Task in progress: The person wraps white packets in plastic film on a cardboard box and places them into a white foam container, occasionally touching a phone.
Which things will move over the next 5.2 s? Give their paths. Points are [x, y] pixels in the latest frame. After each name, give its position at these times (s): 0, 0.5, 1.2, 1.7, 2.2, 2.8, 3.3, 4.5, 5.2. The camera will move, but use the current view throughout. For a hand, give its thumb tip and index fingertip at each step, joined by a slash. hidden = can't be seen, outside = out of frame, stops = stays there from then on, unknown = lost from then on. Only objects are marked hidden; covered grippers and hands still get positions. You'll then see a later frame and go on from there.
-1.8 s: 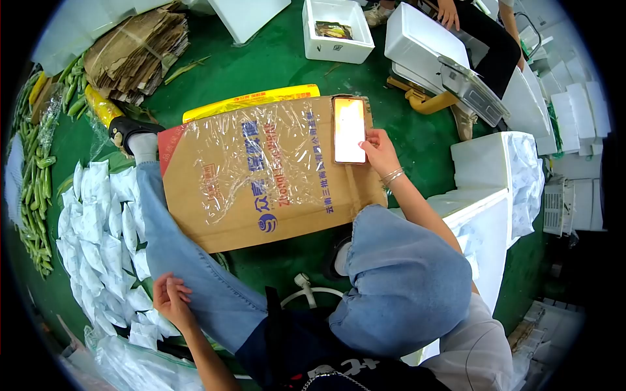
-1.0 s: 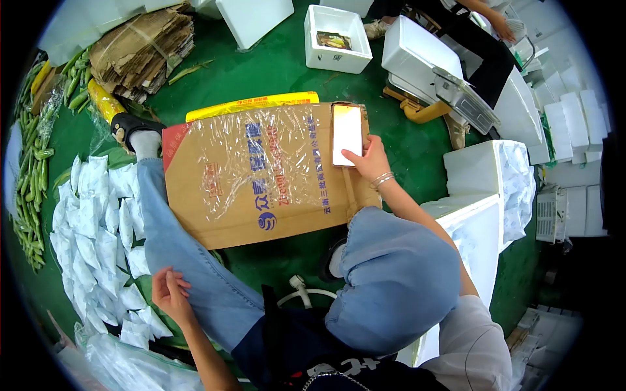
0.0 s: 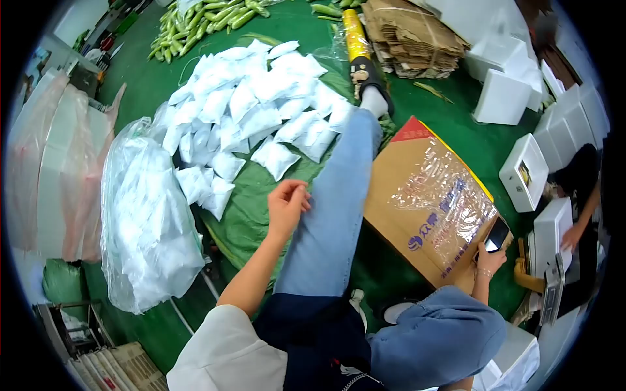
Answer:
black smartphone: [497, 235] [470, 259] stops
white packet: [275, 157] [273, 150] [440, 229] [451, 196] [453, 210] [464, 229] [415, 231] [401, 283] [412, 338]
clear plastic film: [442, 195] [442, 195] [442, 195] [432, 183] [456, 197] [470, 214] [444, 190] [435, 194] [435, 194]
left hand: [303, 187]/[306, 186] [287, 150]/[250, 154] [432, 270]/[439, 195] [397, 201]/[388, 197] [439, 220]/[467, 203] [458, 237]/[465, 217] [440, 230]/[441, 211] [417, 254]/[411, 278] [422, 320]/[413, 329]
right hand: [481, 244]/[502, 248] [508, 266]/[518, 252] [404, 269]/[439, 220] [447, 223]/[478, 200] [446, 228]/[465, 198] [499, 218]/[500, 214] [420, 260]/[434, 238] [445, 275]/[441, 267] [363, 365]/[384, 352]

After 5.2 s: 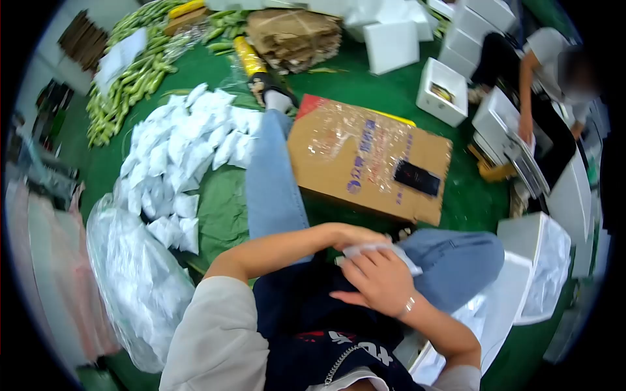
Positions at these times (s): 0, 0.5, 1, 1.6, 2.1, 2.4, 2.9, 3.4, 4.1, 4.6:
white packet: [226, 151] [226, 151] [223, 144] [371, 121] [349, 129] [364, 124] [371, 135] [341, 175] [351, 167] [322, 262]
clear plastic film: [354, 147] [354, 147] [354, 147] [354, 147] [360, 121] [369, 123] [381, 130] [351, 136] [355, 124] [354, 142]
left hand: [389, 239]/[391, 255] [422, 235]/[435, 213] [230, 160]/[218, 160] [326, 153]/[312, 128] [336, 116]/[340, 122] [348, 131]/[368, 114] [359, 138]/[364, 123] [349, 160]/[343, 161] [366, 143]/[360, 158] [345, 239]/[342, 264]
right hand: [341, 289]/[348, 265] [527, 298]/[519, 304] [477, 168]/[478, 166] [350, 131]/[380, 116] [355, 154]/[365, 116] [359, 138]/[373, 113] [407, 116]/[405, 114] [363, 190]/[366, 160] [347, 134]/[340, 145] [342, 172]/[338, 168]

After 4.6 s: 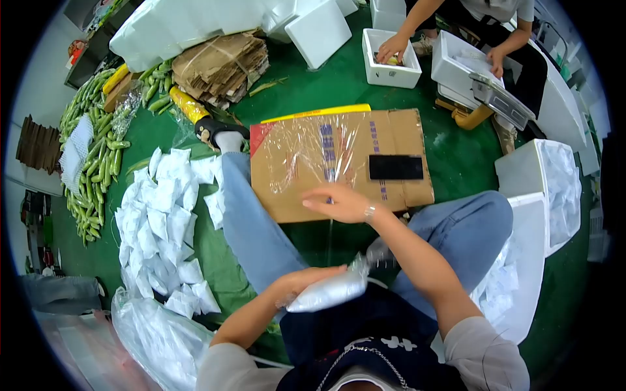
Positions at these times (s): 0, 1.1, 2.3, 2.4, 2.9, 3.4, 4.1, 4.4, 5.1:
white packet: [328, 291] [389, 288] hidden hidden hidden hidden hidden hidden hidden
white packet: [215, 207] [215, 207] [187, 186] [222, 164] [304, 133] [307, 146] [320, 163] [311, 198] [312, 163]
clear plastic film: [313, 154] [313, 154] [313, 154] [313, 154] [292, 154] [311, 133] [318, 140] [306, 151] [303, 130]
left hand: [341, 263]/[350, 283] [398, 271]/[409, 279] [198, 201]/[195, 187] [234, 198]/[219, 166] [278, 187]/[269, 189] [295, 164]/[309, 136] [315, 166]/[315, 154] [312, 171]/[312, 183] [319, 155]/[312, 148]
right hand: [308, 206]/[304, 199] [394, 293]/[416, 268] [264, 210]/[269, 168] [245, 199]/[253, 157] [317, 155]/[325, 120] [314, 166]/[318, 131] [333, 123]/[335, 119] [339, 211]/[327, 177] [301, 134]/[301, 152]

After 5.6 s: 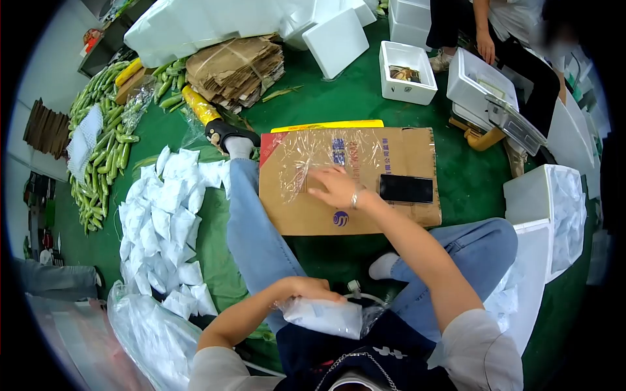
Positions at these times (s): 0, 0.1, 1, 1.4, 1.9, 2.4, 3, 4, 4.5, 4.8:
white packet: [324, 316] [326, 290] [363, 292] hidden hidden hidden hidden hidden hidden hidden
white packet: [225, 174] [225, 174] [225, 174] [225, 174] [225, 172] [311, 166] [305, 169] [325, 190] [334, 189] [333, 177]
clear plastic film: [323, 159] [322, 162] [322, 162] [322, 162] [322, 162] [322, 162] [315, 145] [330, 160] [318, 155] [318, 143]
left hand: [341, 290]/[326, 302] [335, 270]/[334, 289] [389, 263]/[404, 263] [299, 225]/[307, 210] [231, 173]/[224, 188] [301, 204]/[280, 182] [289, 162]/[293, 168] [320, 172]/[319, 176] [335, 192]/[324, 171] [341, 172]/[325, 160]
right hand: [311, 190]/[310, 173] [319, 210]/[314, 201] [371, 290]/[368, 286] [552, 262]/[550, 264] [415, 172]/[417, 170] [289, 180]/[316, 152] [322, 190]/[319, 151] [341, 160]/[343, 158] [344, 208]/[339, 197] [320, 148]/[316, 163]

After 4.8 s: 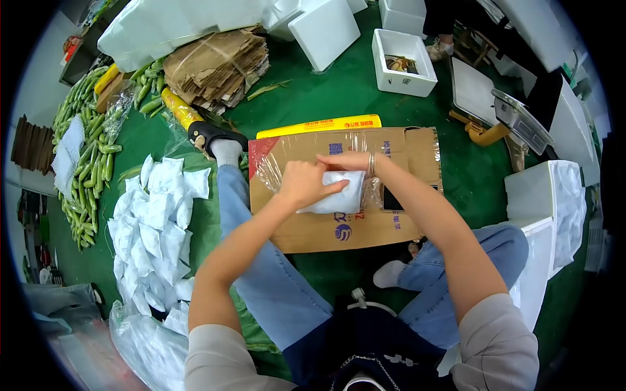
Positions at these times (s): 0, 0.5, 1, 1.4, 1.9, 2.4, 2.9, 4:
white packet: [335, 193] [331, 325] [342, 253] [344, 269] [469, 277] hidden hidden hidden
white packet: hidden hidden hidden hidden [169, 249] [169, 249] [165, 241] [305, 176]
clear plastic film: [313, 149] [324, 163] [321, 170] [321, 170] [321, 170] [321, 170] [321, 170] [321, 159]
left hand: [343, 185]/[323, 171] [345, 312]/[347, 308] [303, 271]/[330, 248] [334, 250]/[353, 251] [454, 320]/[456, 277] [196, 204]/[179, 196] [150, 239]/[155, 243] [265, 182]/[269, 196]
right hand: [317, 158]/[313, 174] [316, 193]/[308, 182] [368, 213]/[357, 218] [340, 334]/[326, 322] [492, 251]/[479, 260] [559, 229]/[558, 226] [366, 197]/[360, 187] [321, 195]/[329, 154]

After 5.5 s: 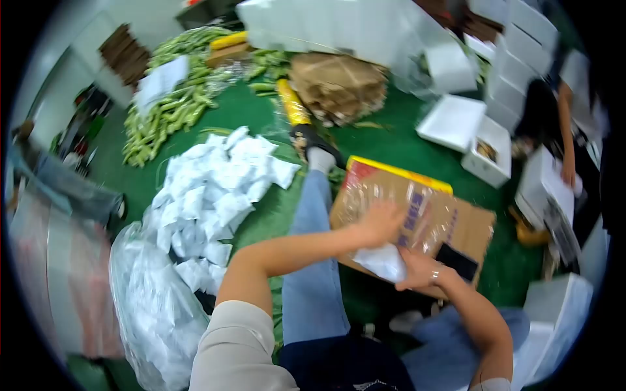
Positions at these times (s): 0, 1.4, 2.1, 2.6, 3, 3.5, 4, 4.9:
white packet: [381, 261] [343, 305] [367, 342] [506, 381] hidden hidden hidden hidden
white packet: hidden [223, 215] [223, 215] [223, 215] [223, 215] [241, 197] [310, 211] [406, 210]
clear plastic film: [396, 205] [402, 212] [402, 212] [402, 212] [402, 212] [402, 212] [402, 212] [408, 198]
left hand: [395, 239]/[401, 220] [356, 286]/[371, 313] [390, 317]/[402, 325] outside/[506, 378] [453, 314]/[462, 302] [235, 215]/[222, 195] [309, 243]/[319, 217] [392, 228]/[412, 200]
right hand: [399, 284]/[399, 243] [353, 279]/[342, 283] [353, 357]/[368, 349] [534, 357]/[531, 359] [522, 384]/[524, 384] [556, 309]/[557, 309] [329, 273]/[368, 215] [402, 232]/[404, 197]

